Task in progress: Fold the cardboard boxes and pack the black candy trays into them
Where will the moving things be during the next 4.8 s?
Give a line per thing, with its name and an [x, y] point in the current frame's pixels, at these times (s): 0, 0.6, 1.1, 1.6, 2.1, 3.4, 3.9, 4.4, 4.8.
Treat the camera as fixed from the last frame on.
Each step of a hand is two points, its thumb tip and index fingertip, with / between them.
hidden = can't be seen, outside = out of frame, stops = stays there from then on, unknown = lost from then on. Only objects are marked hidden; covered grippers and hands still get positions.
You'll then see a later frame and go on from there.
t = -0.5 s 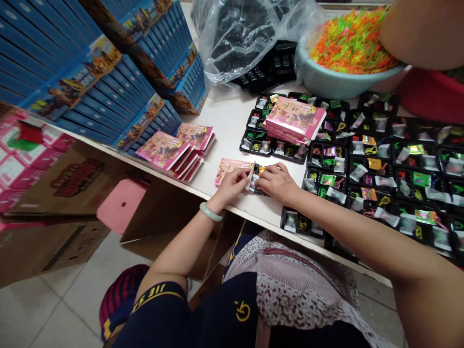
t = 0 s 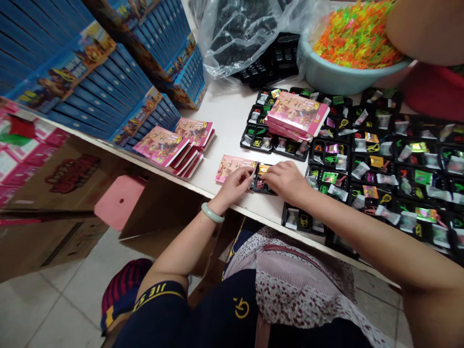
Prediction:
pink cardboard box: [235, 170] [251, 175] [185, 114] [184, 124] stops
pink cardboard box: [298, 112] [298, 112] [298, 112] [298, 112] [293, 109] [221, 174] [211, 169] [227, 173] [228, 168]
black candy tray: [257, 138] [257, 138] [257, 138] [257, 138] [257, 138] [249, 158] [248, 169] [256, 177] [257, 175]
left hand: [253, 178]/[248, 183] [270, 184]/[265, 189] [214, 129]/[215, 132] [243, 119]/[242, 113] [317, 134]/[321, 118] [234, 193]/[235, 190] [223, 169]/[219, 175] [246, 174]/[240, 178] [246, 173]/[239, 177]
right hand: [265, 180]/[262, 180] [270, 184]/[276, 180] [211, 131]/[213, 129] [239, 162]/[235, 160] [276, 171]/[270, 166] [253, 173]/[242, 162] [254, 183]/[241, 173] [256, 191]/[247, 177] [256, 190]/[247, 184]

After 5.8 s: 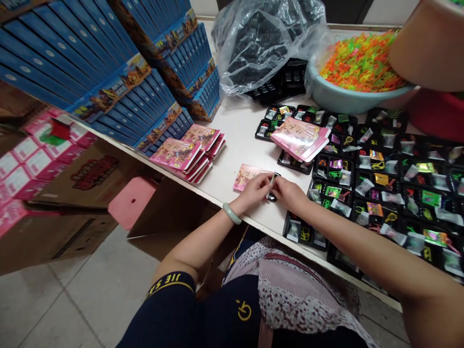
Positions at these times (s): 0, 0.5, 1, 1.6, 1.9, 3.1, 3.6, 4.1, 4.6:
pink cardboard box: [253, 180] [251, 151] [192, 138] [174, 150] stops
pink cardboard box: [300, 137] [300, 137] [300, 137] [297, 132] [258, 162] [250, 187] stops
black candy tray: [306, 233] [306, 233] [306, 233] [307, 227] [306, 226] [279, 205] stops
left hand: [271, 184]/[267, 188] [266, 171]/[263, 177] [210, 130]/[208, 131] [316, 148]/[318, 146] [268, 183]/[270, 184] [266, 199]/[259, 199] stops
right hand: [274, 190]/[272, 189] [264, 168]/[269, 164] unknown

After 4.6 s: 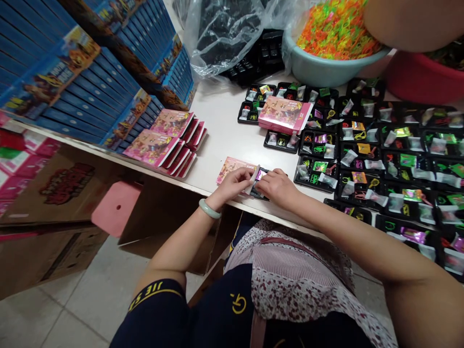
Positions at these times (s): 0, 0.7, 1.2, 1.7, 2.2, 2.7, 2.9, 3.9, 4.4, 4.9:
pink cardboard box: [237, 174] [239, 174] [241, 172] [240, 173] [242, 173] [252, 177] [254, 177] [170, 108] [162, 117] [162, 117]
black candy tray: [266, 184] [269, 183] [272, 185] [270, 185] [273, 186] [275, 185] [277, 186] hidden hidden hidden
pink cardboard box: [286, 112] [286, 112] [286, 112] [286, 112] [286, 112] [286, 112] [286, 112] [286, 112] [286, 112] [275, 107]
left hand: [253, 183]/[247, 184] [255, 182]/[250, 184] [258, 182]/[254, 185] [258, 182]/[256, 184] [260, 183]/[256, 186] [272, 187]/[268, 190] [273, 188]/[269, 192] [194, 126]/[192, 130] [246, 111]/[245, 108] [295, 104]/[293, 105]
right hand: [256, 186]/[257, 188] [260, 190]/[260, 194] [273, 200]/[268, 196] [282, 197]/[274, 197] [280, 196]/[279, 197] [276, 202]/[270, 199] [271, 201]/[268, 203] [192, 130]/[188, 125] [232, 162]/[226, 160] [284, 161]/[276, 159]

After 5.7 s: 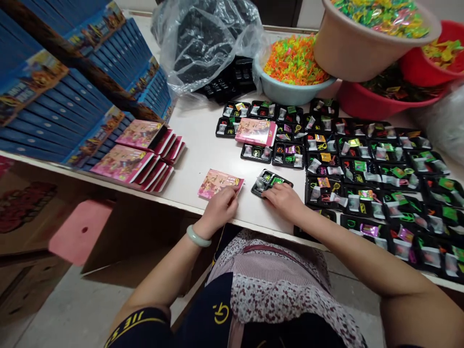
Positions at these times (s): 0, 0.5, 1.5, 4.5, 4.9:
pink cardboard box: [220, 186] [220, 185] [219, 182] [112, 159] [112, 159]
black candy tray: [272, 186] [263, 190] [245, 191] hidden hidden
pink cardboard box: [256, 131] [256, 131] [256, 131] [215, 164] [210, 170]
left hand: [236, 199]/[235, 204] [235, 194]/[233, 199] [232, 189]/[229, 193] [230, 184]/[229, 170] [220, 191]/[221, 184]
right hand: [266, 197]/[265, 198] [259, 206]/[254, 186] [244, 206]/[233, 193] unknown

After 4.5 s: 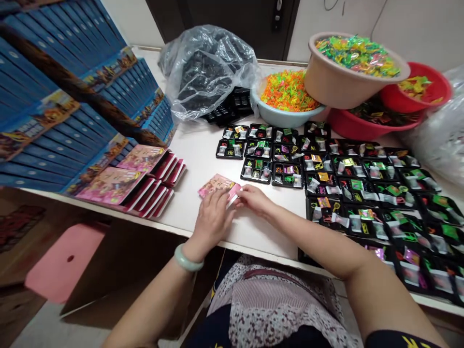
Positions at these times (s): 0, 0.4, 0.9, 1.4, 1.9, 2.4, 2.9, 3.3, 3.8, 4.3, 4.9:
pink cardboard box: [220, 190] [213, 194] [204, 196] [212, 199] [215, 202] [217, 203] [232, 207] [174, 169] [115, 170] [147, 161] hidden
black candy tray: [256, 170] [256, 171] [247, 186] [240, 204] [244, 205] [248, 208] [254, 207] hidden hidden hidden hidden
left hand: [234, 209]/[233, 195] [223, 215]/[224, 207] [219, 206]/[219, 212] [218, 202]/[216, 207] [232, 207]/[227, 211] [236, 206]/[232, 212] [250, 211]/[247, 217] [213, 187]/[215, 193] [148, 170]/[145, 173] [203, 177]/[197, 162] [298, 243]/[310, 236]

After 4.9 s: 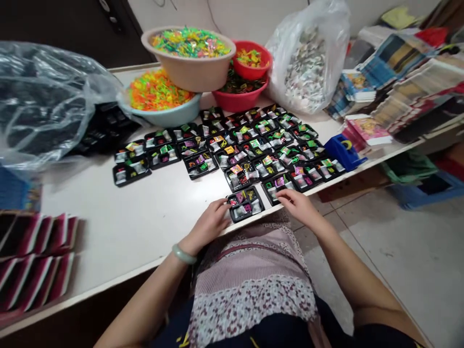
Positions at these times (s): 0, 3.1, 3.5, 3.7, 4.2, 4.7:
right hand: [281, 198]/[276, 197] [356, 110]/[359, 86] unknown

